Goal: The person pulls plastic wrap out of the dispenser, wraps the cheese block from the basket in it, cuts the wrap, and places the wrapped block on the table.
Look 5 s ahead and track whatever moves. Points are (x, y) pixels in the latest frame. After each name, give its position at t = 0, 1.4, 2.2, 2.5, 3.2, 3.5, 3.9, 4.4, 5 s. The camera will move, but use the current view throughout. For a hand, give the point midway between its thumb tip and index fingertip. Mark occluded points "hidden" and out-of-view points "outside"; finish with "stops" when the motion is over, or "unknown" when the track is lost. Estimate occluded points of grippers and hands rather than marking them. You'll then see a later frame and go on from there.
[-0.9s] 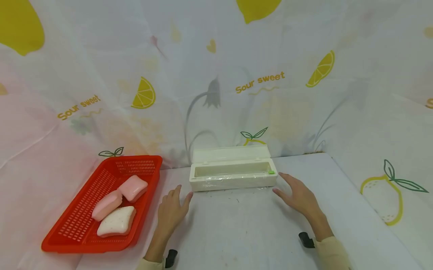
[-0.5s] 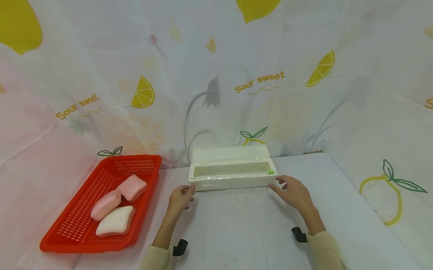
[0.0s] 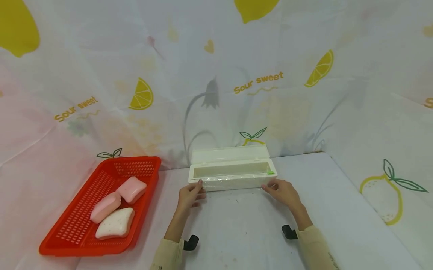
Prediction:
clear plastic wrap sheet: (233, 183) (231, 168) (230, 159) (230, 153) (230, 145) (230, 145) (230, 147) (229, 160) (231, 199)
left hand: (198, 184) (195, 166) (188, 151) (185, 145) (175, 133) (168, 134) (159, 140) (158, 159) (167, 206)
right hand: (262, 188) (262, 158) (264, 140) (268, 133) (281, 115) (289, 113) (299, 118) (293, 137) (296, 196)

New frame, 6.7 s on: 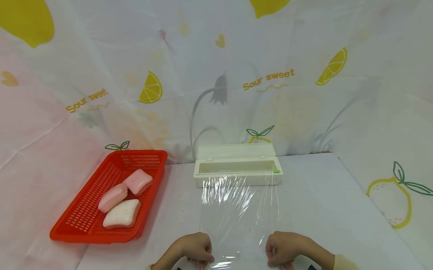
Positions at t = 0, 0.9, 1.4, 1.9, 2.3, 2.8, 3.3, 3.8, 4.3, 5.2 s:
pink cheese block: (112, 197) (112, 197) (112, 197) (112, 197) (112, 197) (113, 199) (114, 198) (113, 196) (116, 187) (167, 173)
left hand: (205, 264) (189, 247) (162, 208) (136, 188) (124, 181) (117, 187) (118, 193) (109, 193) (108, 186) (154, 184)

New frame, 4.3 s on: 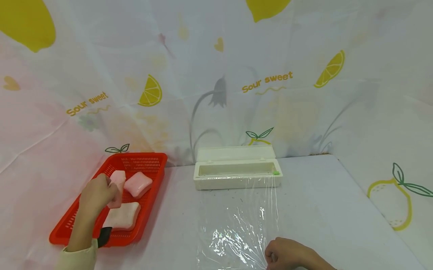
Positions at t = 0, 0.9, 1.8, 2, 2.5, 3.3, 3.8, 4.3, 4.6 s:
pink cheese block: (116, 189) (166, 175) (213, 199) (220, 205) (235, 224) (240, 237) stops
left hand: (108, 188) (154, 186) (201, 212) (209, 219) (225, 236) (230, 252) (227, 254) outside outside

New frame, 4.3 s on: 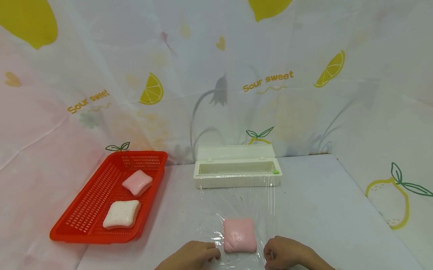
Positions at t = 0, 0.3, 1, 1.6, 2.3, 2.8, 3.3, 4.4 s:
pink cheese block: (239, 235) (239, 235) (239, 235) (239, 235) (239, 235) (239, 235) (239, 235) (239, 222)
clear plastic wrap sheet: (237, 224) (238, 224) (238, 224) (239, 220) (238, 215) (238, 215) (238, 216) (239, 210)
left hand: (216, 269) outside outside (207, 258) (204, 226) (204, 231) (206, 226) (222, 230)
right hand: (266, 269) (266, 269) outside (280, 256) (268, 216) (264, 219) (264, 215) (248, 228)

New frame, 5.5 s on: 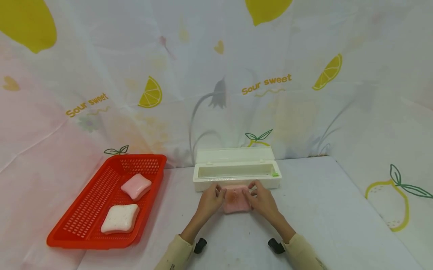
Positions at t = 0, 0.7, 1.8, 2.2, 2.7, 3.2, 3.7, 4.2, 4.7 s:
green sliding cutter: (275, 174) (275, 174) (275, 174) (275, 174) (275, 174) (276, 175) (275, 174) (264, 176) (196, 179)
left hand: (220, 191) (218, 191) (218, 192) (232, 179) (265, 171) (274, 175) (272, 175) (261, 175) (191, 179)
right hand: (242, 191) (262, 179) (269, 174) stops

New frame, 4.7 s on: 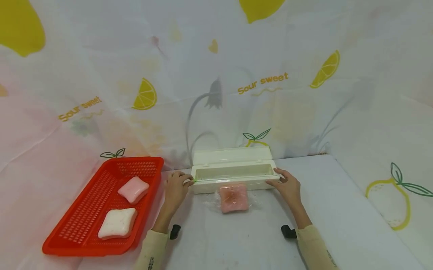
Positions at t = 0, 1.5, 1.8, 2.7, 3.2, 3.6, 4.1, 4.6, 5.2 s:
pink cheese block: (233, 199) (233, 199) (233, 199) (235, 207) (235, 207) (235, 207) (235, 205) (235, 206) (238, 211)
clear plastic wrap sheet: (233, 197) (234, 197) (233, 197) (235, 206) (234, 206) (235, 207) (235, 205) (235, 206) (238, 211)
left hand: (189, 181) (195, 185) (197, 188) (200, 212) (205, 219) (212, 222) (215, 213) (217, 210) (217, 210)
right hand: (268, 176) (265, 180) (263, 183) (263, 207) (262, 212) (255, 214) (248, 210) (245, 210) (249, 222)

